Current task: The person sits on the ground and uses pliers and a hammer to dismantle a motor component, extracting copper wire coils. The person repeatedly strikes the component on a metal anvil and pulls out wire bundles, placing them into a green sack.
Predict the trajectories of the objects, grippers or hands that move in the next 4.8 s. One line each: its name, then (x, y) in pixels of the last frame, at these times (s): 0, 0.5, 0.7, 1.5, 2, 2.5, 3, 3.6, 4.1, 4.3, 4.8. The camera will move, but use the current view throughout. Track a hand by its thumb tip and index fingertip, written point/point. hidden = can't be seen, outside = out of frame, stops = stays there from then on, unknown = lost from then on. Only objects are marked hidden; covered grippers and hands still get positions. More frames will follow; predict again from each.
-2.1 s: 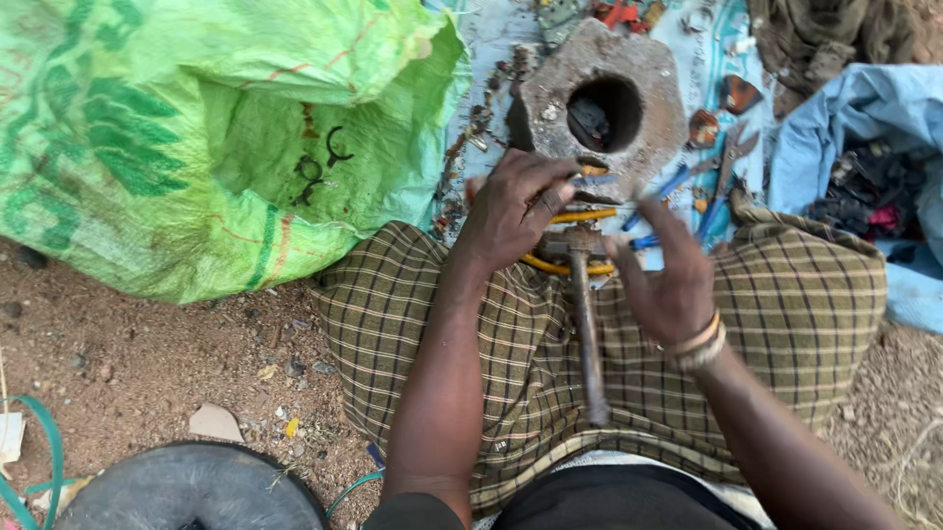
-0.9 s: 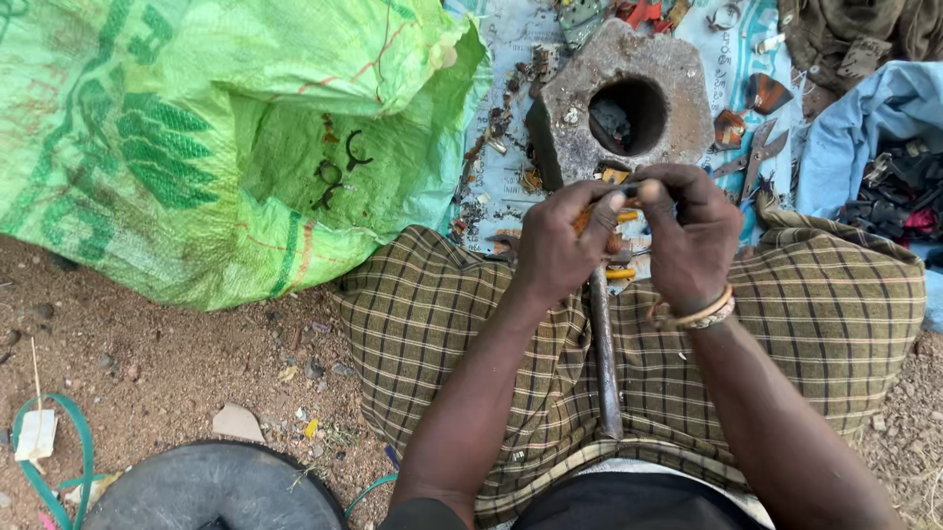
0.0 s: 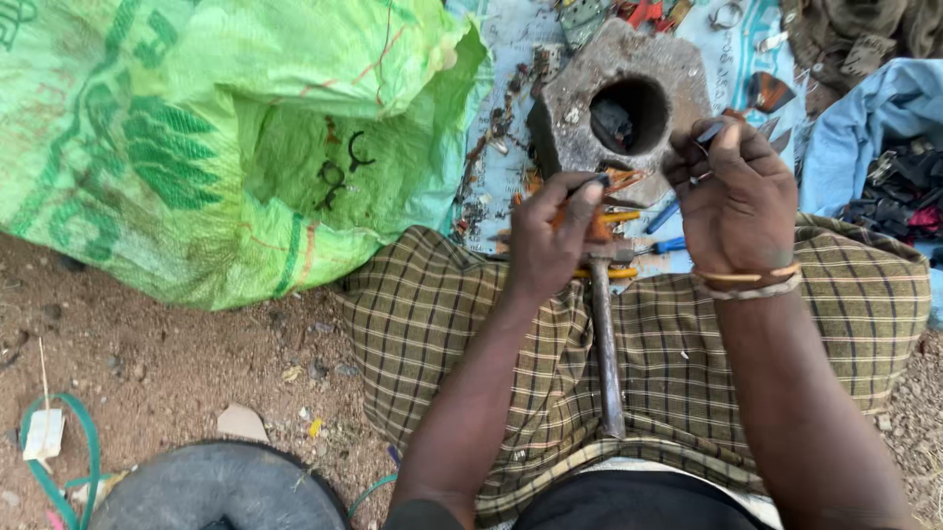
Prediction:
copper wire coil bundle: (597, 194) (585, 212) (592, 220) (577, 209) (574, 228) (574, 225) (590, 212) (597, 215) (601, 215) (613, 208) (605, 210)
left hand: (593, 189)/(607, 187) (608, 215)/(608, 196) (610, 234)/(602, 211) (581, 215)/(580, 214) (587, 199)/(587, 194) (584, 190)/(576, 160) (592, 204)/(574, 154) (590, 202)/(589, 172) (588, 201)/(595, 182) (595, 206)/(594, 193) (603, 212)/(591, 207)
right hand: (726, 133)/(716, 131) (620, 205)/(632, 189) (606, 212)/(621, 202) (717, 179)/(711, 172) (707, 226)/(723, 169) (605, 221)/(614, 180) (628, 217)/(624, 178) (612, 195)/(609, 183) (618, 190)/(613, 177) (655, 166)/(644, 159) (648, 176)/(643, 172)

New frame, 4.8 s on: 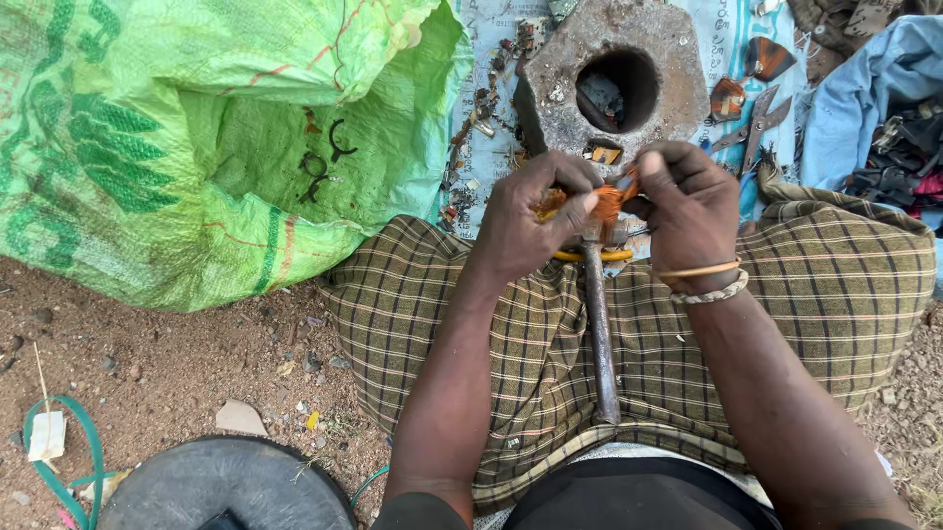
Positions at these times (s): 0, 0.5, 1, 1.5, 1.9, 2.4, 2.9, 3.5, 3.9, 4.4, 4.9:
copper wire coil bundle: (601, 197) (588, 196) (600, 189) (606, 190) (589, 213) (557, 210) (588, 173) (618, 162) (556, 196) (662, 174) hidden
left hand: (597, 200)/(585, 195) (601, 194)/(590, 186) (602, 189)/(590, 179) (595, 187)/(596, 179) (593, 189)/(592, 179) (564, 164)/(564, 157) (570, 166)/(569, 156) (532, 142)/(560, 138) (513, 141)/(536, 125) (477, 143)/(456, 92) (436, 134)/(435, 111)
right hand: (647, 160)/(641, 156) (625, 168)/(625, 158) (634, 164)/(632, 159) (639, 168)/(635, 144) (611, 190)/(603, 173) (669, 191)/(659, 178) (627, 217)/(633, 171) (705, 140)/(725, 97) (585, 189)/(566, 162) (734, 127)/(711, 109) unknown

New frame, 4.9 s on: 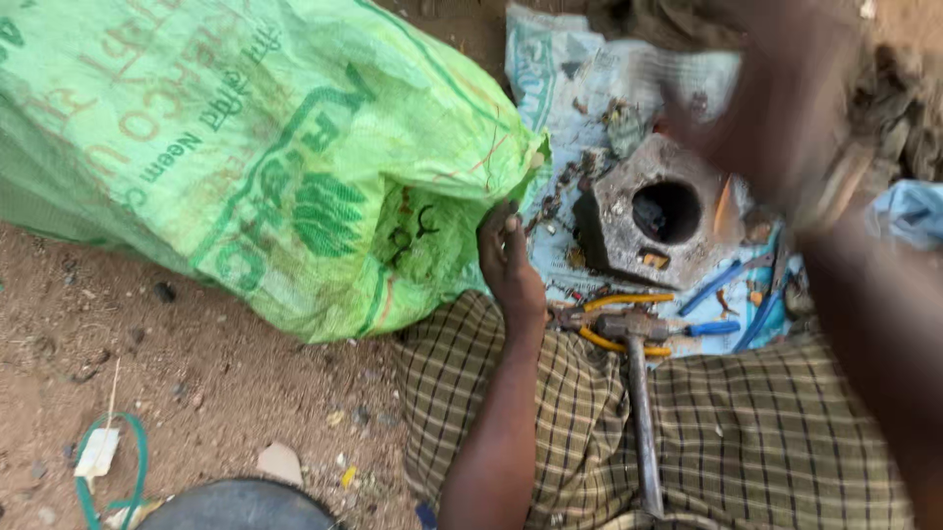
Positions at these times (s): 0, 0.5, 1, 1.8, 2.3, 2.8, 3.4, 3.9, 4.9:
metal-handled hammer: (641, 403) (641, 403) (641, 403) (641, 403) (641, 403) (641, 403) (675, 378) (688, 324) (723, 306)
large copper-wound core piece: (782, 192) (782, 192) (782, 192) (694, 242) (636, 276) (595, 249) (599, 242) (604, 246) (607, 239)
left hand: (515, 219)/(511, 200) (463, 219)/(457, 209) (551, 252)/(547, 243) (547, 248)/(543, 236) (667, 309)/(651, 251) (601, 271)/(585, 225) (611, 271)/(592, 223) (616, 271)/(598, 226) (614, 267)/(593, 231)

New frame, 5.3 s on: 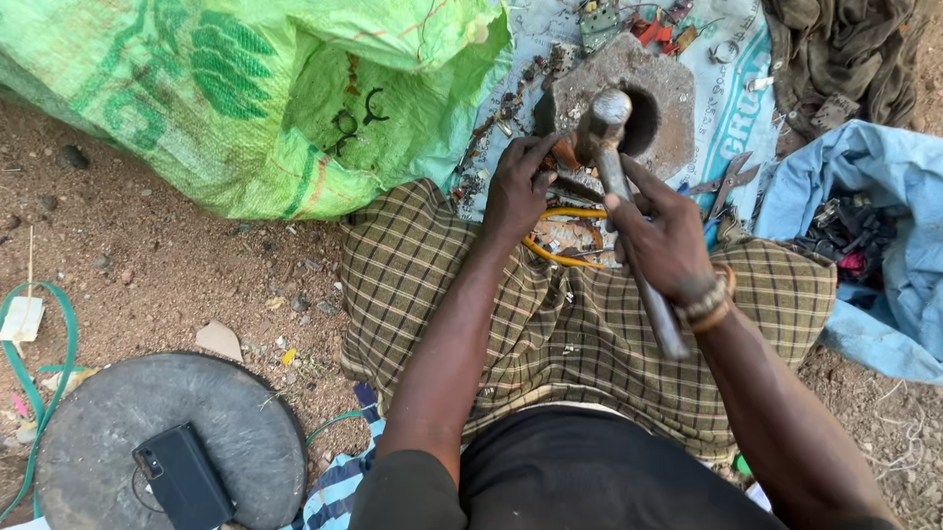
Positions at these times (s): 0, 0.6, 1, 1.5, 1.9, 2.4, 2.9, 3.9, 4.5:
metal-handled hammer: (626, 213) (648, 228) (667, 229) (638, 307) (607, 303) (607, 303) (607, 303) (607, 303) (589, 304)
large copper-wound core piece: (564, 150) (571, 157) (574, 158) (575, 161) (582, 193) (584, 210) (579, 210) (573, 192) (570, 169)
left hand: (551, 183)/(557, 138) (553, 184)/(555, 142) (548, 182)/(555, 142) (577, 179)/(559, 147) (578, 200)/(577, 178) (591, 213)/(592, 198) (569, 189)/(570, 192) (575, 201)/(566, 183) (562, 195)/(563, 176)
right hand: (614, 208)/(631, 160) (630, 228)/(646, 176) (644, 213)/(655, 165) (626, 284)/(624, 254) (609, 251)/(616, 230) (610, 210)/(612, 195) (606, 214)/(611, 205) (600, 199)/(602, 185) (567, 298)/(591, 283)

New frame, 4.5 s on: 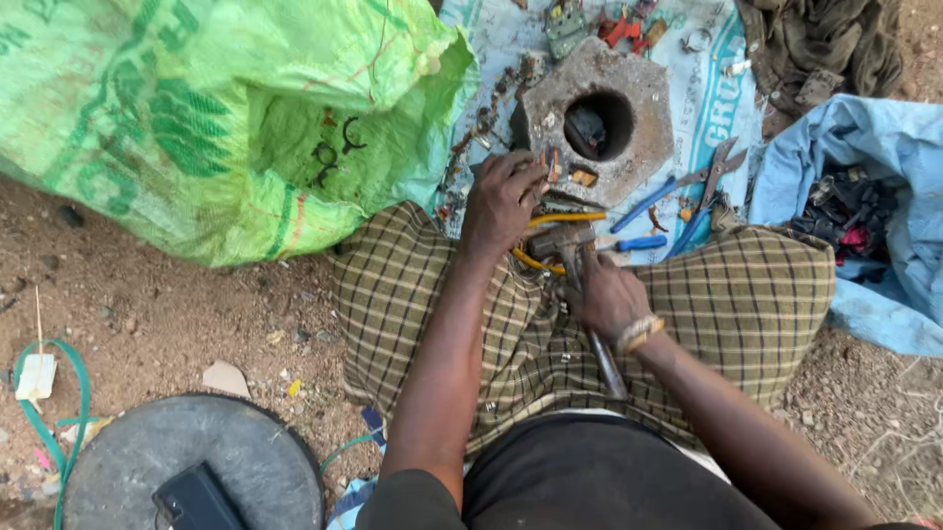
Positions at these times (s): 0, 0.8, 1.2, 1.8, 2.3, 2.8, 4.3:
metal-handled hammer: (584, 299) (617, 231) (630, 313) (567, 308) stops
large copper-wound core piece: (548, 166) (540, 165) (543, 171) (543, 189) (555, 195) (555, 206) (542, 213)
left hand: (543, 193)/(542, 174) (532, 180)/(529, 167) (543, 190)/(545, 154) (538, 179)/(538, 171) (545, 183)/(545, 181) (553, 192)/(551, 184) (530, 182)/(534, 186)
right hand: (562, 295)/(585, 277) (600, 236)/(620, 176) (609, 289)/(607, 262) (554, 193)/(559, 177) (562, 190)/(559, 184) (564, 193)/(563, 196) (557, 202)/(563, 194)

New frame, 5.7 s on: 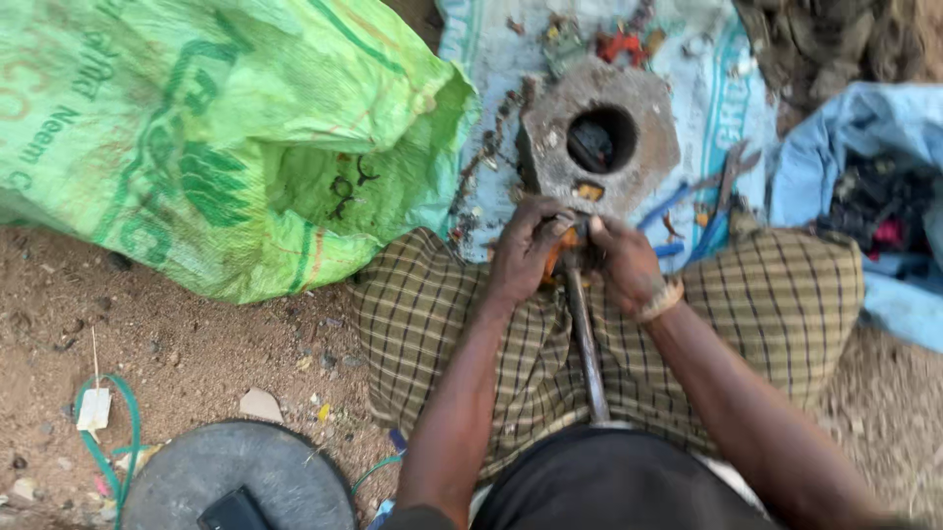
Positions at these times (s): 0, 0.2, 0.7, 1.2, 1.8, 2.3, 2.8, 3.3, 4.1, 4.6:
large copper-wound core piece: (569, 236) (568, 231) (557, 229) (523, 232) (556, 236) (560, 237) (588, 220) (597, 247) (548, 207) (553, 170)
left hand: (571, 222)/(573, 213) (563, 209)/(567, 198) (575, 241)/(559, 201) (519, 202)/(516, 196) (519, 185)/(510, 168) (552, 200)/(534, 180) (567, 230)/(560, 230) (594, 271)/(594, 204) (530, 224)/(517, 160) (535, 184)/(527, 165)
right hand: (594, 217)/(575, 217) (593, 216)/(577, 218) (583, 212)/(571, 207) (874, 211)/(888, 169) (562, 260)/(557, 222) (587, 257)/(573, 241) (590, 248)/(589, 234) (624, 244)/(598, 240) (560, 196)/(557, 181) (582, 175)/(563, 166)

